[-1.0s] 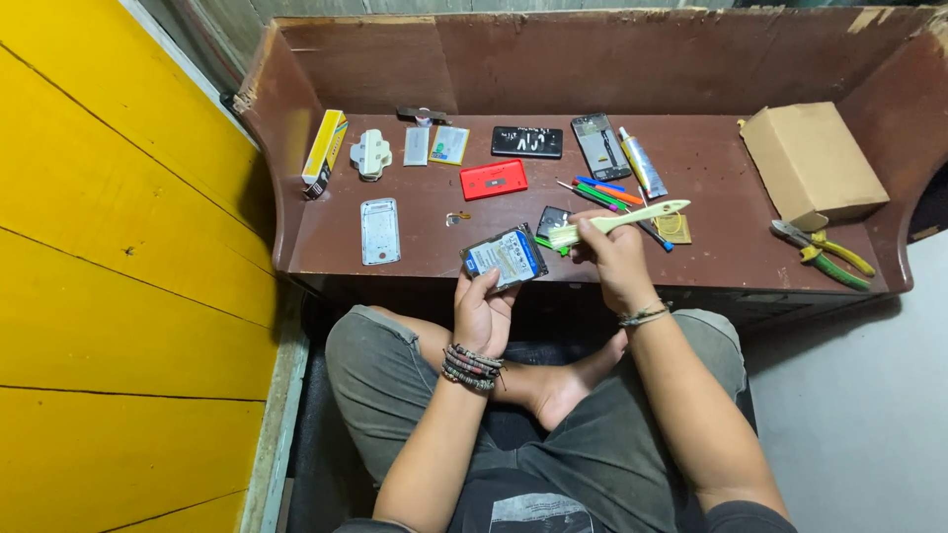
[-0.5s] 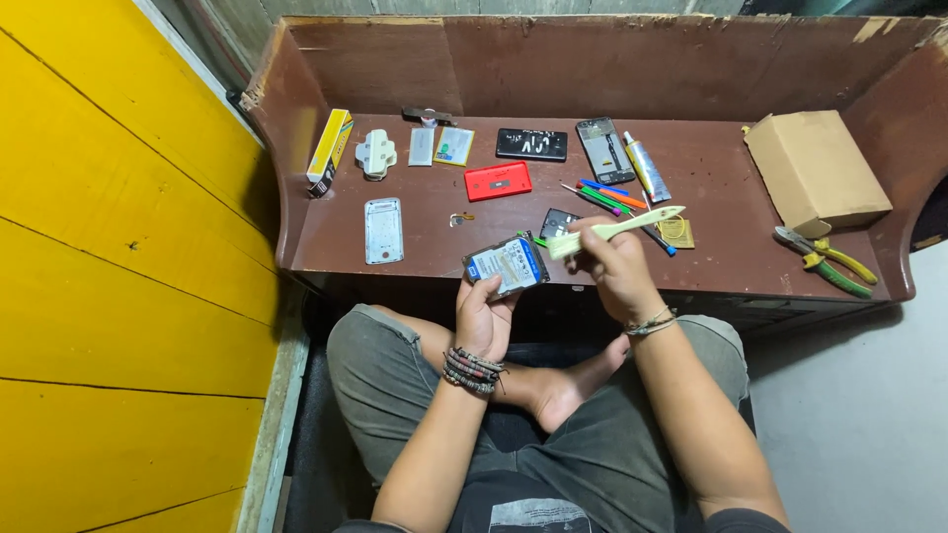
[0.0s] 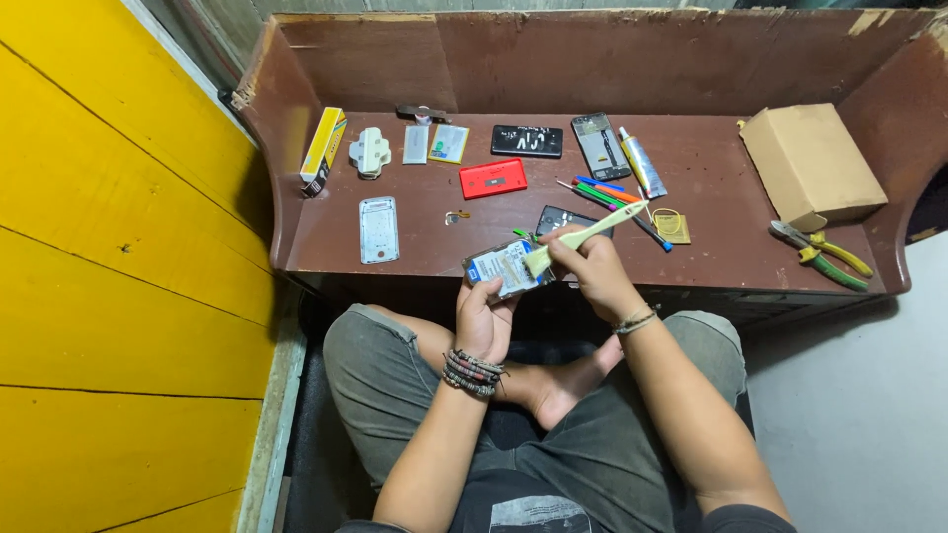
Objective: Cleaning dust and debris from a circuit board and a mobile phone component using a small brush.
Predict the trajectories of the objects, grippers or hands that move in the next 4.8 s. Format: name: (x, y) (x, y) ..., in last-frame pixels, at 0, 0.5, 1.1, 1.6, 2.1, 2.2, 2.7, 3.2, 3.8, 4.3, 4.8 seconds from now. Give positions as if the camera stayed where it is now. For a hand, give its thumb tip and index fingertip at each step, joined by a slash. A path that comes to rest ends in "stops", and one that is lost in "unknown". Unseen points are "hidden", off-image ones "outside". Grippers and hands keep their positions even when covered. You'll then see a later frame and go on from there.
small cream brush: (584, 237) (609, 229) (606, 249) (598, 246) (619, 236) (618, 239) (597, 249) (617, 239) (617, 241) (594, 245) (624, 231)
right hand: (553, 243)/(546, 237) (576, 231)/(569, 227) (569, 255)/(562, 245) (564, 254)/(555, 245) (582, 239)/(575, 232) (586, 240)/(576, 233) (563, 257)/(555, 246) (580, 240)/(573, 234) (581, 248)/(571, 237) (561, 258)/(554, 248) (589, 232)/(580, 226)

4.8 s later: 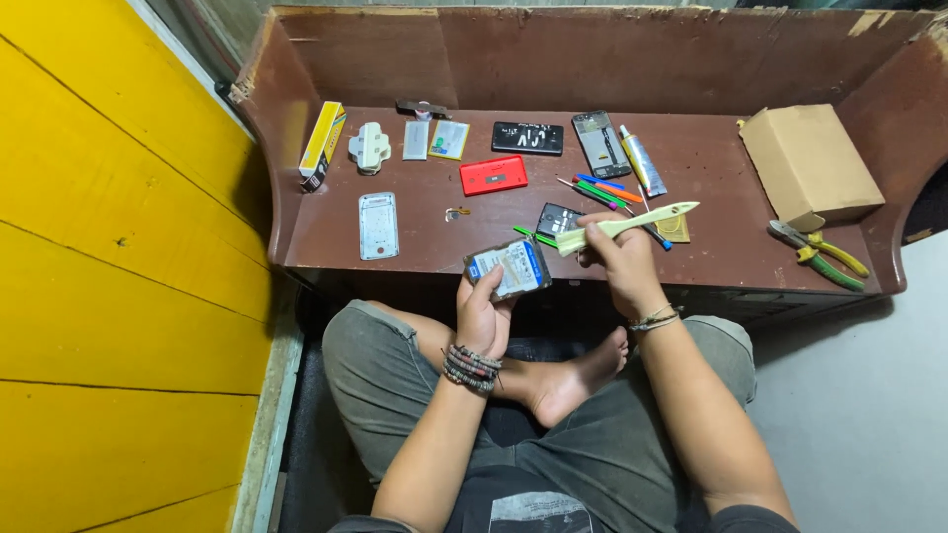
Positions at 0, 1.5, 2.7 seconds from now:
hard drive with blue and white label: (507, 268) (546, 309) (599, 248)
small cream brush: (624, 225) (533, 286) (516, 229)
left hand: (498, 267)/(489, 254) (532, 290)/(534, 283) (521, 244)/(501, 200)
right hand: (589, 225)/(579, 220) (539, 317)/(537, 318) (624, 248)/(610, 237)

